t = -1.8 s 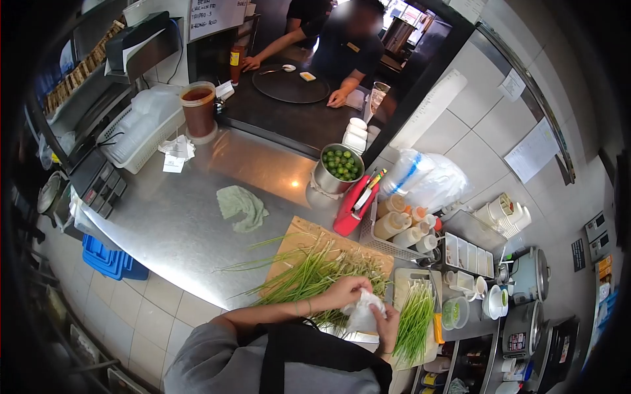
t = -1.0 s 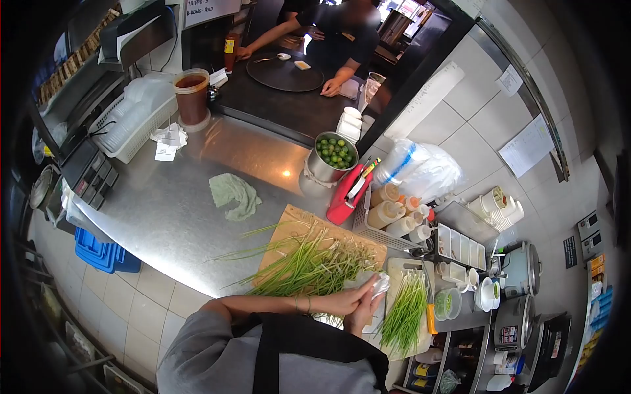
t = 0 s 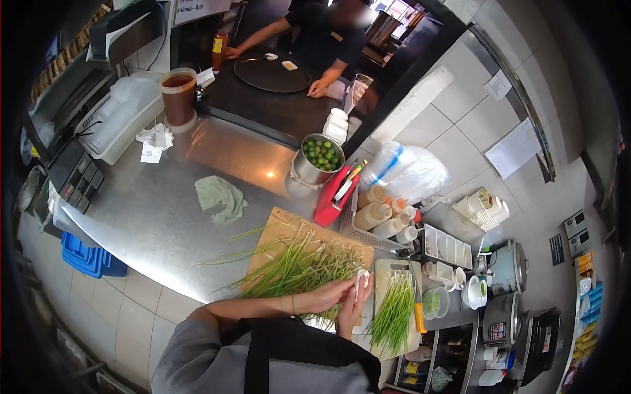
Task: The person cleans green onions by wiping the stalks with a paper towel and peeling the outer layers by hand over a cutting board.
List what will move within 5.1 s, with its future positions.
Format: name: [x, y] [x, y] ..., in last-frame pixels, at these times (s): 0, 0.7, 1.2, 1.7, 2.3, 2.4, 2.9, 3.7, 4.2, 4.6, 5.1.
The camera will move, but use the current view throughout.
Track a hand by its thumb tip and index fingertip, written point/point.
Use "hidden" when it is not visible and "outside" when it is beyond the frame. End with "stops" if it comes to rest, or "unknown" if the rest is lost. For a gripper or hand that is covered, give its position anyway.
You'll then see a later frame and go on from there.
white paper towel: [362, 282] [373, 298] [362, 296] [330, 280] [330, 287] [315, 288] [338, 274] [319, 278] [352, 289] [335, 290] [339, 290]
green onion stalk: hidden [282, 263] [273, 250] [287, 259] [292, 271] [290, 273] [293, 282] [293, 271] [287, 271] [304, 273] [323, 277]
left hand: [353, 279]/[364, 285] [291, 257]/[290, 255] [285, 246]/[281, 245] [318, 257]/[317, 253] [306, 272]/[304, 269] [308, 274]/[306, 271] [305, 279]/[304, 280] [306, 274]/[304, 274] [290, 272]/[290, 272] [312, 269]/[314, 269] [331, 275]/[332, 275]
right hand: [354, 290]/[362, 276] [385, 292]/[389, 281] [367, 292]/[377, 276] [334, 275]/[339, 258] [331, 283]/[333, 270] [321, 285]/[320, 272] [341, 285]/[341, 276] [323, 286]/[319, 275] [356, 277]/[361, 268] [340, 277]/[337, 271] [339, 282]/[343, 273]

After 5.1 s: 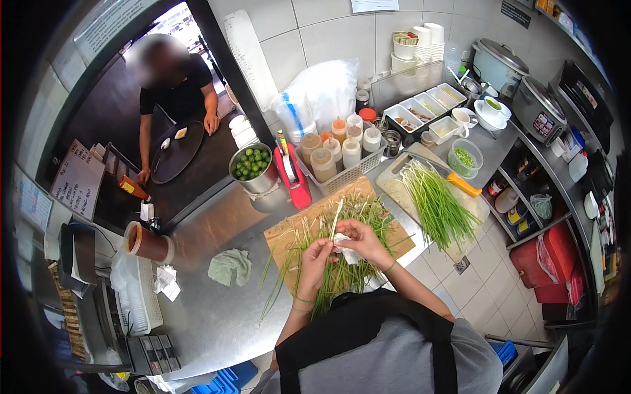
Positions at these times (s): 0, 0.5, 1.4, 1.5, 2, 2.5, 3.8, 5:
white paper towel: [347, 249] [345, 250] [352, 242] [346, 243] [331, 265] [342, 257] hidden [362, 237]
green onion stalk: [325, 252] [322, 253] [313, 270] [312, 261] [299, 235] [281, 237] [432, 203] hidden
left hand: [331, 244]/[333, 242] [325, 246]/[326, 246] [311, 255]/[316, 253] [309, 247]/[314, 244] [285, 225]/[288, 222] [257, 228]/[259, 221] [421, 195]/[419, 193] [307, 256]/[302, 257]
right hand: [340, 244]/[337, 234] [339, 240]/[340, 235] [345, 225]/[344, 227] [344, 225]/[335, 228] [318, 256]/[320, 257] [335, 242]/[334, 245] [336, 252]/[338, 241] [366, 233]/[358, 225]

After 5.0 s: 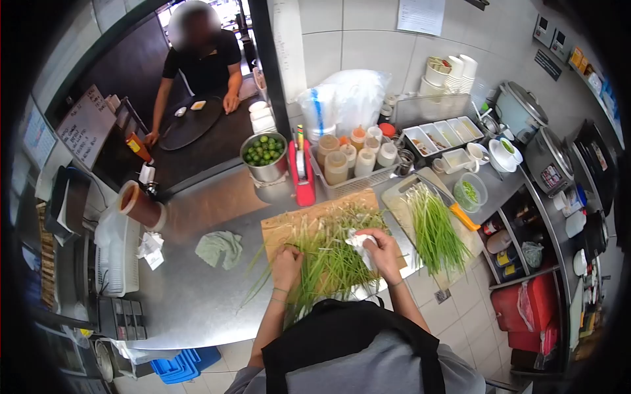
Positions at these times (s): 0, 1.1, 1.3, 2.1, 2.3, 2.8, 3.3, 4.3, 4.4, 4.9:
white paper towel: [361, 246] [341, 253] [339, 260] [351, 271] [354, 266] [374, 268] [398, 295] [360, 257] [359, 259] [364, 267]
green onion stalk: [294, 261] [302, 256] [306, 252] [316, 240] [325, 241] [350, 238] [431, 227] hidden hidden hidden
left hand: [300, 254]/[296, 254] [302, 244]/[305, 244] [302, 239]/[305, 240] [306, 217]/[310, 217] [315, 215]/[319, 217] [330, 224]/[333, 226] [428, 200]/[421, 196] [292, 265]/[285, 257] [291, 265]/[285, 256] [292, 258]/[294, 255]
right hand: [365, 243]/[359, 234] [333, 247]/[334, 239] [334, 253]/[335, 247] [342, 262]/[342, 261] [343, 257]/[342, 250] [381, 251]/[378, 251] [397, 282]/[395, 282] [359, 242]/[360, 240] [358, 247]/[359, 243] [362, 253]/[364, 249]

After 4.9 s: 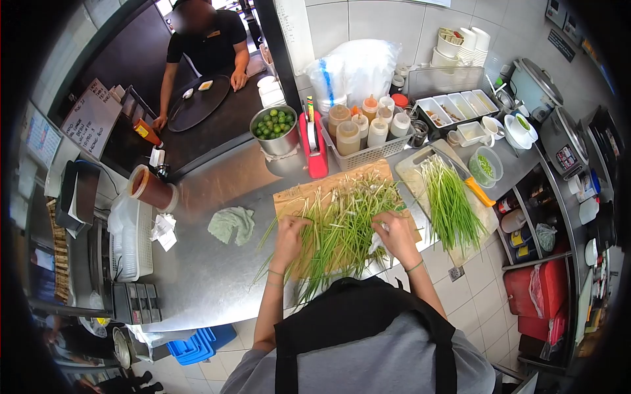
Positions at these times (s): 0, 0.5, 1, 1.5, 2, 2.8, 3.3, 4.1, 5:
white paper towel: [378, 239] [377, 238] [372, 235] [326, 230] [330, 208] [350, 188] [352, 198] [344, 214] [380, 203]
green onion stalk: [299, 234] [289, 238] [291, 225] [300, 217] [290, 200] [326, 190] [317, 187] [332, 195] [315, 247]
left hand: [304, 231]/[306, 227] [291, 222]/[288, 220] [292, 215]/[289, 213] [294, 211]/[292, 209] [289, 199]/[289, 196] [304, 192]/[309, 186] [317, 190]/[318, 182] [330, 199]/[330, 194] [319, 249]/[318, 251]
right hand: [376, 225]/[378, 221] [374, 224]/[375, 221] [373, 225]/[373, 221] [322, 218]/[320, 215] [325, 202]/[323, 196] [341, 171]/[339, 172] [353, 180]/[350, 171] [337, 202]/[336, 198] [377, 193]/[379, 189]

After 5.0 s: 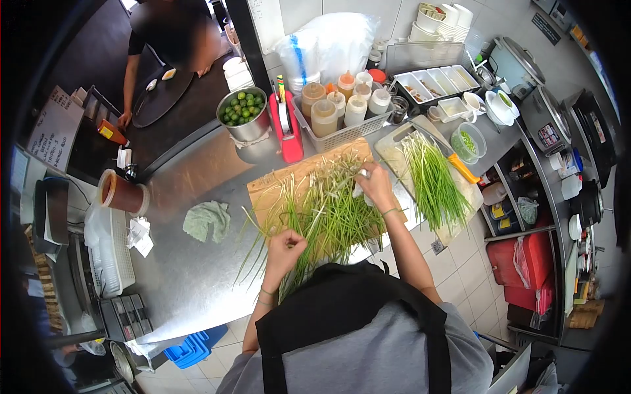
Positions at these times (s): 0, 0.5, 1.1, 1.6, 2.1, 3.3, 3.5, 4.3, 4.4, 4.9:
white paper towel: [363, 186] [351, 196] [351, 227] [362, 219] [359, 224] [355, 221] [349, 220] [306, 218] [306, 218] [307, 226]
green onion stalk: [298, 239] [285, 201] [273, 168] [397, 155] hidden hidden hidden hidden hidden hidden
green onion stalk: hidden hidden hidden hidden hidden [285, 224] [280, 230] [287, 222] [286, 221] [250, 207]
left hand: [303, 242]/[302, 243] [281, 193]/[287, 190] [260, 164]/[261, 157] [386, 147]/[387, 143] [439, 162]/[436, 160] [290, 212]/[285, 212] [281, 216]/[281, 216] [288, 218]/[286, 218] [286, 217]/[286, 217] [229, 202]/[231, 199]
right hand: [359, 176]/[361, 172] [346, 185]/[345, 180] [345, 214]/[340, 215] [361, 207]/[359, 204] [356, 214]/[355, 206] [351, 210]/[351, 201] [345, 211]/[345, 205] [292, 205]/[292, 205] [292, 209]/[292, 208] [298, 214]/[299, 210]

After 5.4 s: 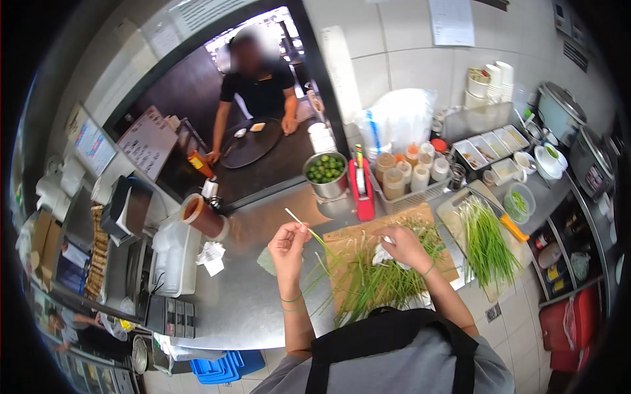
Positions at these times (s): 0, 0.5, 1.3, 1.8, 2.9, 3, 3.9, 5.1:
white paper towel: [385, 254] [386, 275] hidden hidden [408, 261] [404, 265] [368, 258] [382, 259]
green onion stalk: [317, 238] [343, 238] [454, 244] [484, 244] hidden hidden hidden hidden
green onion stalk: hidden hidden hidden hidden [345, 259] [346, 260] [347, 228] [375, 251]
left hand: [302, 227]/[305, 225] [318, 226]/[321, 225] [439, 227]/[441, 228] [482, 238]/[484, 226] [348, 248]/[347, 246] [349, 246]/[348, 244] [338, 219]/[341, 214] [375, 252]/[372, 252]
right hand: [380, 241]/[377, 235] [374, 261]/[371, 262] [402, 260]/[402, 249] [408, 264]/[407, 254] [410, 245]/[407, 247] [404, 249]/[400, 250] [364, 254]/[366, 252] [381, 241]/[377, 242]

